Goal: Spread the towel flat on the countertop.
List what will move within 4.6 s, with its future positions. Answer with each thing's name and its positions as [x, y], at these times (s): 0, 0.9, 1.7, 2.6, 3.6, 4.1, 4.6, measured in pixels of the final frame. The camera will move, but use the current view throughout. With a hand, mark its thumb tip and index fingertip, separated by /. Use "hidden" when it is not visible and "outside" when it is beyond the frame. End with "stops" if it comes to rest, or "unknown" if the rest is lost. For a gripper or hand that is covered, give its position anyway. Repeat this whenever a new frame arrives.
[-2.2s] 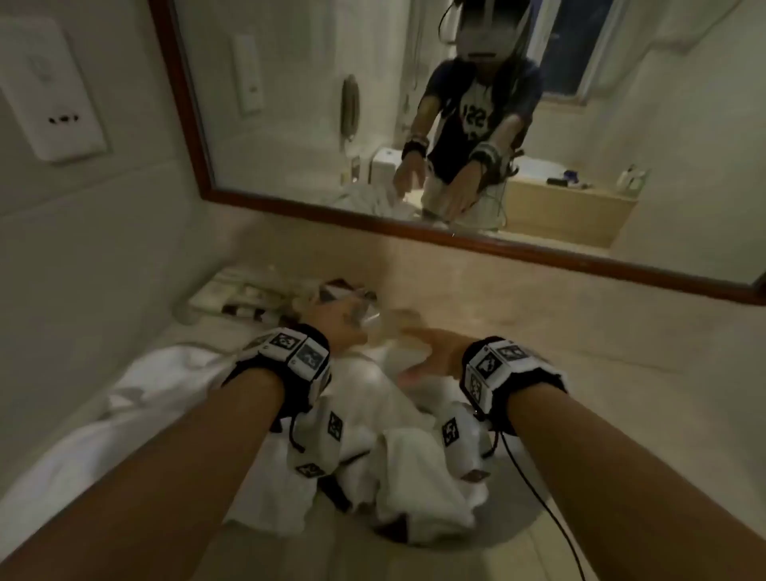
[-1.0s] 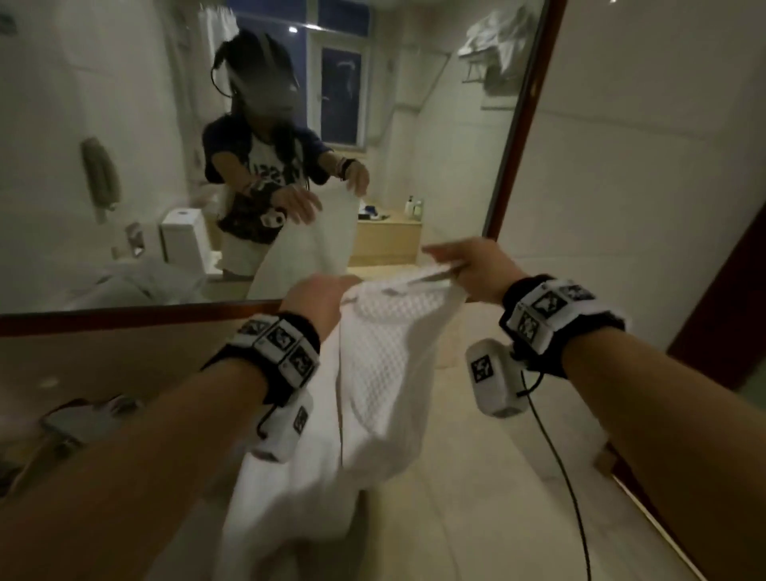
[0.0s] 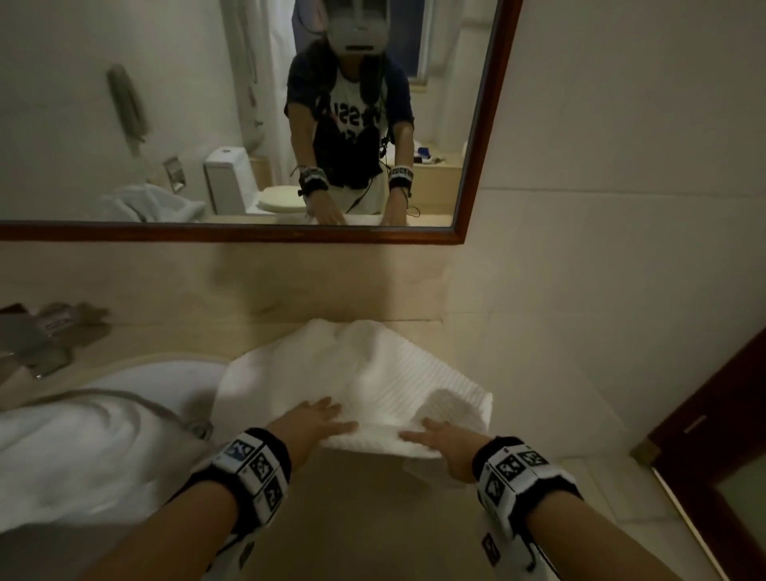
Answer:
white textured towel: [357, 389] outside [335, 494] [359, 435] [373, 405] [367, 399] [378, 394]
left hand: [311, 434]/[357, 413] [305, 561]/[279, 465] [290, 422]/[281, 354] [325, 398]/[317, 370] [334, 374]/[323, 347] [341, 377]/[321, 332] [314, 354]/[319, 343]
right hand: [450, 460]/[401, 428] [377, 526]/[374, 445] [353, 419]/[344, 339] [409, 414]/[402, 373] [405, 373]/[400, 332] [387, 383]/[379, 324] [418, 376]/[409, 346]

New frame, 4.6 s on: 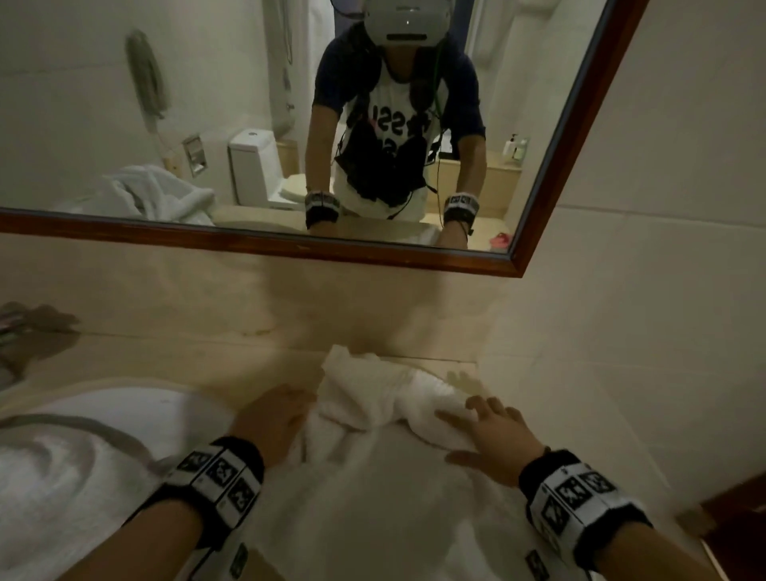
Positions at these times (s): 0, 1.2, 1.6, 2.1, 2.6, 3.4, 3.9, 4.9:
white textured towel: [389, 473] [374, 468] [391, 488] [418, 523] [407, 468] outside outside [327, 572]
left hand: [310, 408]/[319, 389] [323, 446]/[306, 393] [311, 545]/[340, 509] [315, 404]/[350, 355] outside/[404, 508] outside outside outside
right hand: [445, 454]/[435, 405] [439, 480]/[431, 381] outside/[414, 564] [456, 454]/[460, 370] [484, 555]/[443, 507] outside outside outside/[474, 513]

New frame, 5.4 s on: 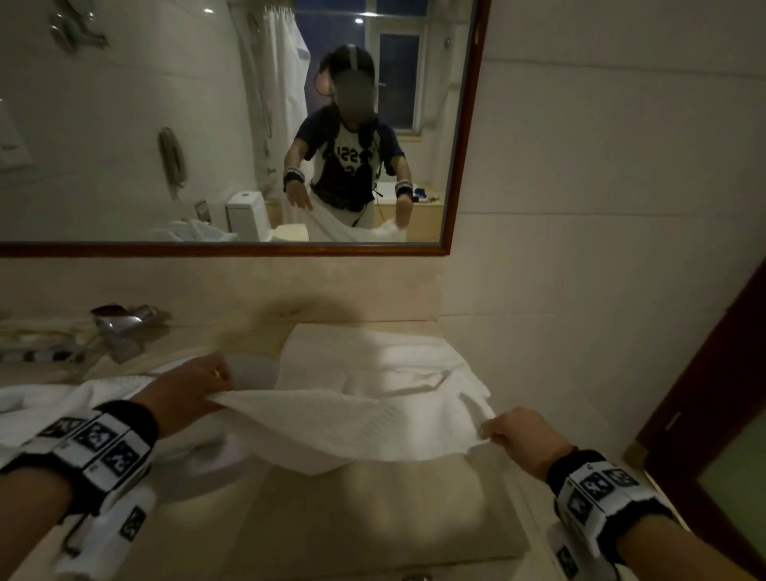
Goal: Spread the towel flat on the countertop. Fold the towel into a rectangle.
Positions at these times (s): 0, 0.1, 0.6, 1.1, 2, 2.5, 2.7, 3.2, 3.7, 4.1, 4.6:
white textured towel: [365, 401] [367, 408] [375, 442] [373, 376] [357, 375] [348, 375] [342, 379] [322, 381] [323, 354] [371, 362] [363, 366]

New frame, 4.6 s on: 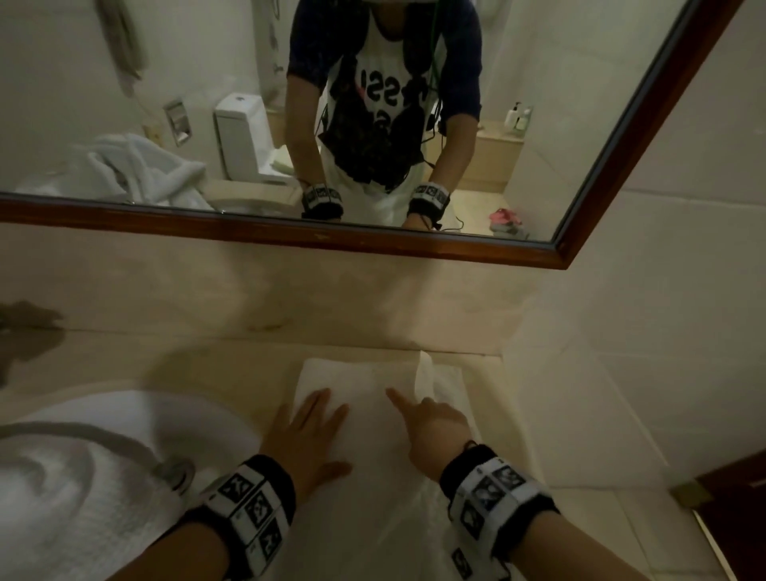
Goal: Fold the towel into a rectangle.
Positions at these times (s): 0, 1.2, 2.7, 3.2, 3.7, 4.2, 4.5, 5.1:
white textured towel: [381, 473] outside outside outside outside outside outside outside
left hand: [358, 461]/[347, 401] outside/[300, 553] outside unknown
right hand: [409, 431]/[385, 381] outside outside outside outside outside outside outside

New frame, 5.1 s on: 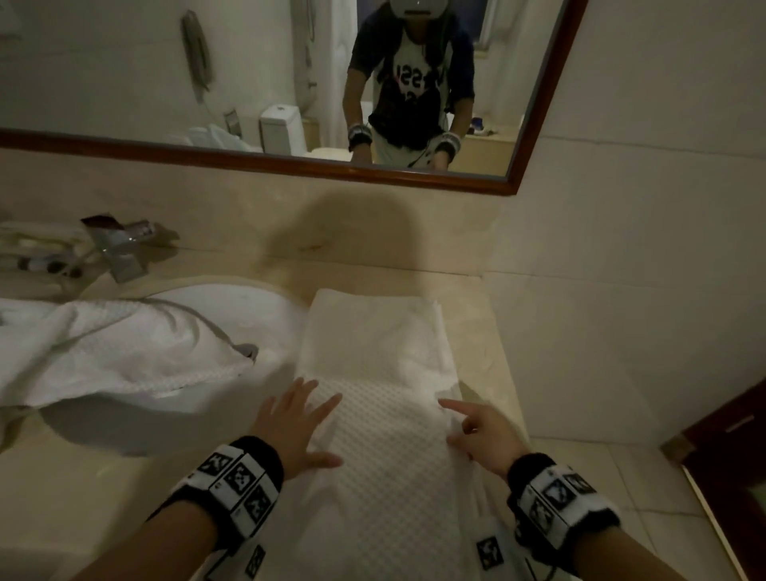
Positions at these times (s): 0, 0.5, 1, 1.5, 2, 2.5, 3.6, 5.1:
white textured towel: [381, 437] [382, 368] [394, 352] [388, 347] [393, 367] [394, 365] [399, 374] [406, 434]
left hand: [348, 466]/[344, 390] [332, 340]/[331, 313] [343, 341]/[354, 322] [364, 339]/[366, 315] [353, 375]/[373, 328] [348, 424]/[365, 353] [367, 409]/[374, 361] outside/[353, 565]
right hand: [447, 438]/[436, 399] [445, 350]/[436, 322] [411, 428]/[433, 347] [409, 370]/[406, 323] [423, 373]/[410, 324] [414, 417]/[396, 357] [455, 431]/[439, 387] outside/[492, 576]

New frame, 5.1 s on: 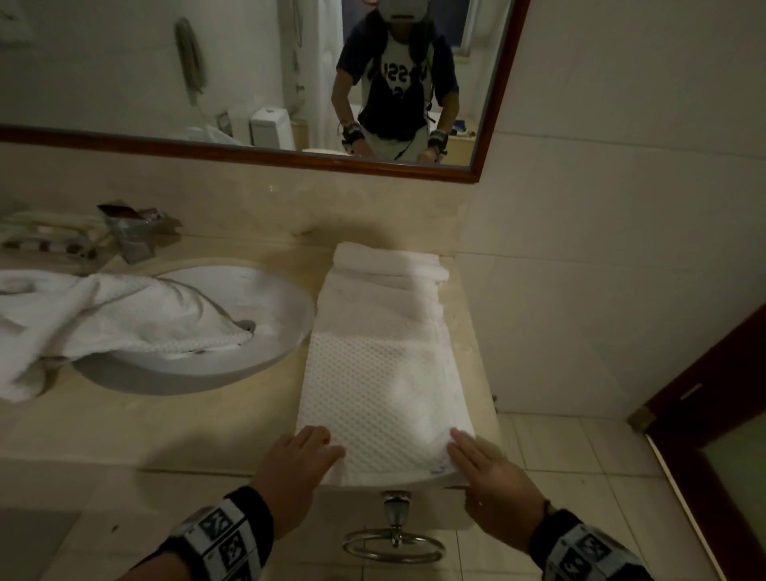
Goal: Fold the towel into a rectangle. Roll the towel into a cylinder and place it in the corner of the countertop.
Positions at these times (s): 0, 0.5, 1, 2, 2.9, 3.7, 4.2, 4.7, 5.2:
white textured towel: [383, 371] [386, 376] [386, 380] [378, 341] [383, 342] [382, 356] [376, 354] [378, 349] [369, 321]
left hand: [288, 531]/[340, 466] [285, 537]/[334, 480] [311, 485]/[313, 481] [344, 396]/[348, 376] [358, 394]/[363, 370] [345, 489]/[361, 425] [363, 428]/[370, 402] [355, 384]/[363, 362] [354, 346]/[370, 331]
right hand: [476, 538]/[452, 478] [493, 532]/[476, 483] [454, 480]/[445, 467] [417, 397]/[418, 383] [413, 403]/[403, 390] [398, 406]/[393, 385] [415, 466]/[416, 435] [415, 449]/[401, 396] [377, 345]/[377, 321]

